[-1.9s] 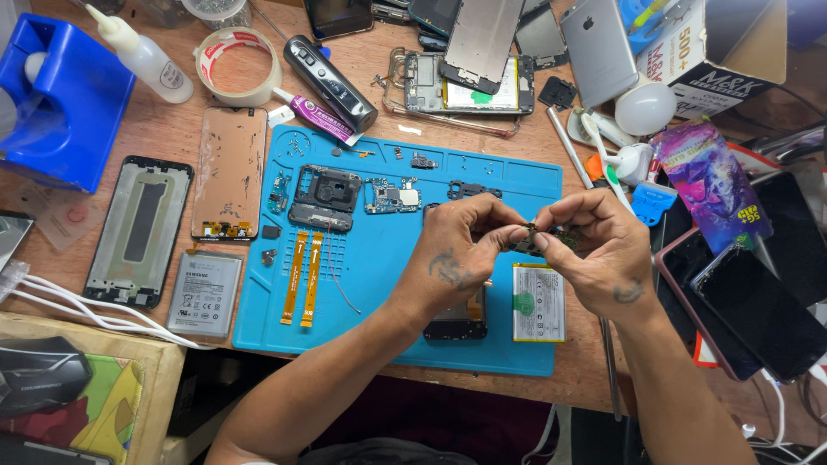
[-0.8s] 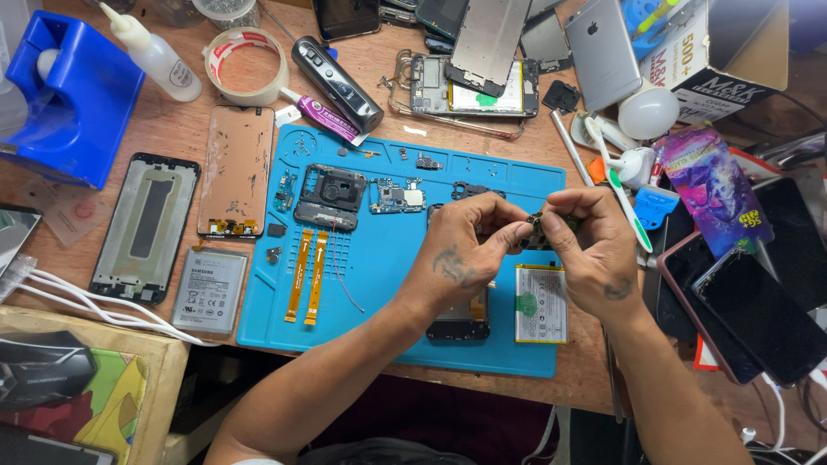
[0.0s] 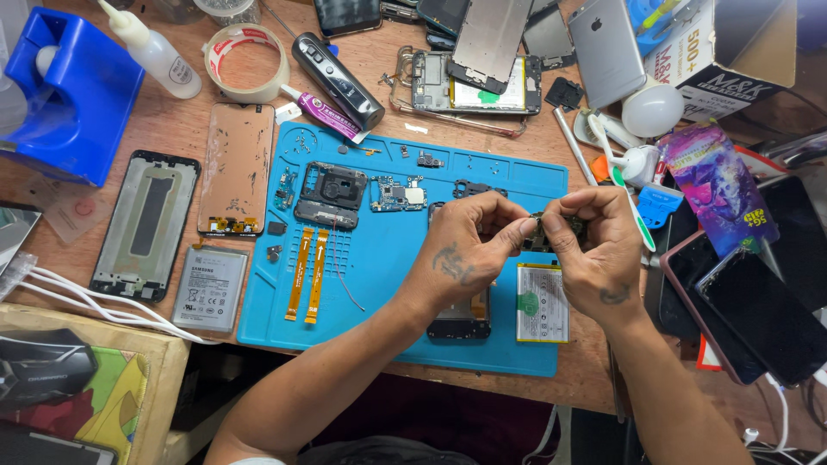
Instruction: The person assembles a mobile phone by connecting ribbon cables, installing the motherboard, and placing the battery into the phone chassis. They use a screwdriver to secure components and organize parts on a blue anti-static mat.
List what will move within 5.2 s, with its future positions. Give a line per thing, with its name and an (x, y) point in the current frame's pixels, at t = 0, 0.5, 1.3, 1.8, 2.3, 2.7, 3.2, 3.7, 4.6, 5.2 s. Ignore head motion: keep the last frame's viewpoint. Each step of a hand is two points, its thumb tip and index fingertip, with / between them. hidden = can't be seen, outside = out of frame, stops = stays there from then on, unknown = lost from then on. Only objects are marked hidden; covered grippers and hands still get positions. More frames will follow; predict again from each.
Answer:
green phone motherboard: (544, 232) (538, 221) (498, 206) (472, 213) (464, 223) (464, 225) (462, 221) (461, 222) (471, 228) (479, 240)
open phone chassis with orange ribbon cables: (460, 300) (460, 300) (460, 300) (460, 300) (460, 300) (460, 300) (460, 300) (460, 300) (469, 294) (474, 310)
left hand: (532, 225)/(528, 228) (518, 207)/(515, 213) (445, 162)/(446, 163) (451, 192)/(450, 191) (443, 201)/(441, 201) (442, 200)/(440, 199) (441, 197)/(439, 198) (424, 218)/(422, 227) (445, 271)/(434, 235) (444, 250)/(437, 223)
right hand: (548, 220)/(568, 204) (559, 218)/(562, 192) (524, 212)/(534, 198) (492, 216)/(494, 205) (485, 218)/(484, 205) (484, 219)/(481, 204) (478, 226)/(481, 201) (470, 244)/(481, 204) (482, 259)/(496, 211) (490, 273)/(510, 229)

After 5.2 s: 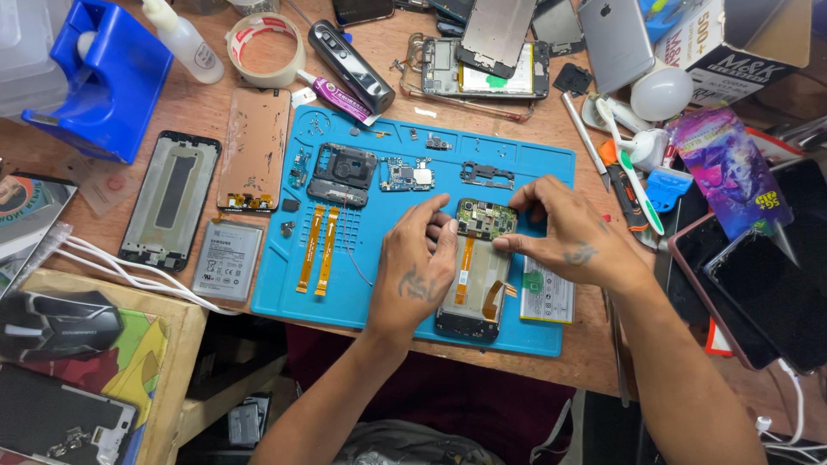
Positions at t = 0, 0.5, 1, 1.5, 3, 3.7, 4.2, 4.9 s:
left hand: (452, 222)/(446, 199) (471, 208)/(476, 198) (456, 205)/(472, 187) (460, 216)/(468, 190) (449, 223)/(467, 179) (464, 219)/(468, 189) stops
right hand: (497, 250)/(518, 208) (499, 246)/(501, 197) (504, 225)/(502, 194) (506, 234)/(509, 188) (505, 231)/(514, 195) (501, 232)/(515, 192) (506, 225)/(501, 189) (511, 210)/(507, 187)

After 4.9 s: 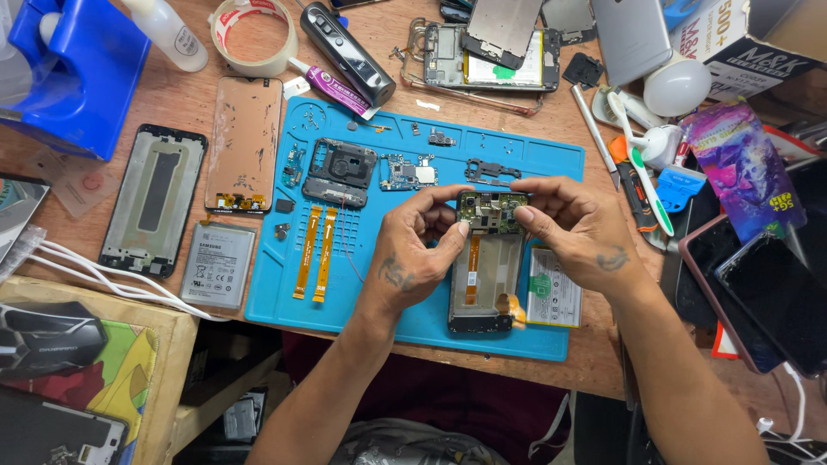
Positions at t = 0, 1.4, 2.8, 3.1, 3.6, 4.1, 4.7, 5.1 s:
right hand: (519, 215)/(514, 190) (520, 257)/(510, 214) (534, 232)/(522, 219) (536, 234)/(524, 223) (530, 232)/(520, 221) stops

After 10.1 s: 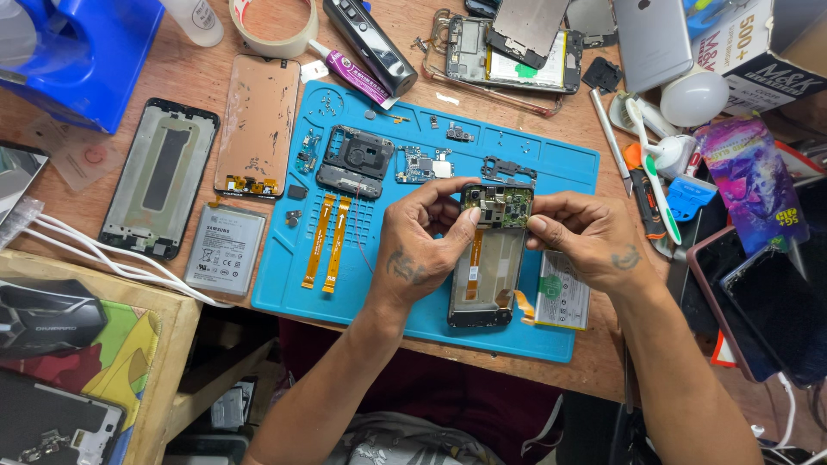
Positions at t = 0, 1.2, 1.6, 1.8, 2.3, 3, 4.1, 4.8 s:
green phone motherboard: (498, 205) (497, 205) (495, 204) (496, 204) (494, 206) (496, 210) (493, 216) (484, 219)
open phone chassis with orange ribbon cables: (488, 258) (488, 258) (486, 257) (488, 257) (487, 260) (486, 265) (486, 270) (482, 274)
left hand: (477, 215)/(479, 184) (477, 215)/(479, 183) (477, 214)/(476, 182) (478, 215)/(475, 181) (480, 216)/(477, 185) (480, 221)/(479, 190) (477, 217)/(468, 185) (455, 219)/(454, 192)

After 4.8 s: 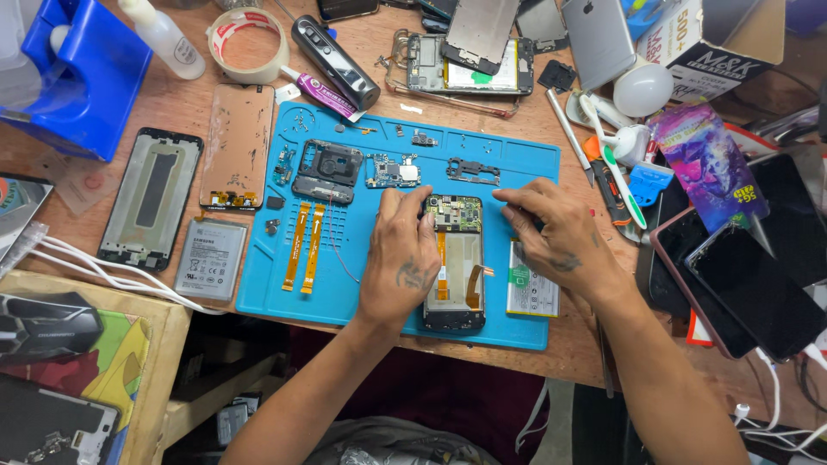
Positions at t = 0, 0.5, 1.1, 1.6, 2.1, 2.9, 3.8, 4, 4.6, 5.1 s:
green phone motherboard: (455, 213) (455, 213) (455, 213) (455, 213) (455, 213) (493, 215) stops
open phone chassis with orange ribbon cables: (455, 264) (455, 264) (455, 264) (455, 264) (455, 264) (479, 260) stops
left hand: (428, 213)/(427, 188) (425, 236)/(437, 217) (438, 249)/(443, 227) (443, 248)/(444, 233) (422, 242)/(421, 193) (468, 229)/(476, 231) (475, 230)/(474, 236) (478, 233)/(477, 235) (472, 233)/(474, 237) (471, 233)/(473, 234)
right hand: (506, 212)/(497, 195) (509, 217)/(503, 204) (479, 231)/(475, 216) (476, 230)/(471, 216) (469, 235)/(482, 188) (495, 245)/(512, 194) (484, 239)/(496, 196) (485, 239)/(492, 198) stops

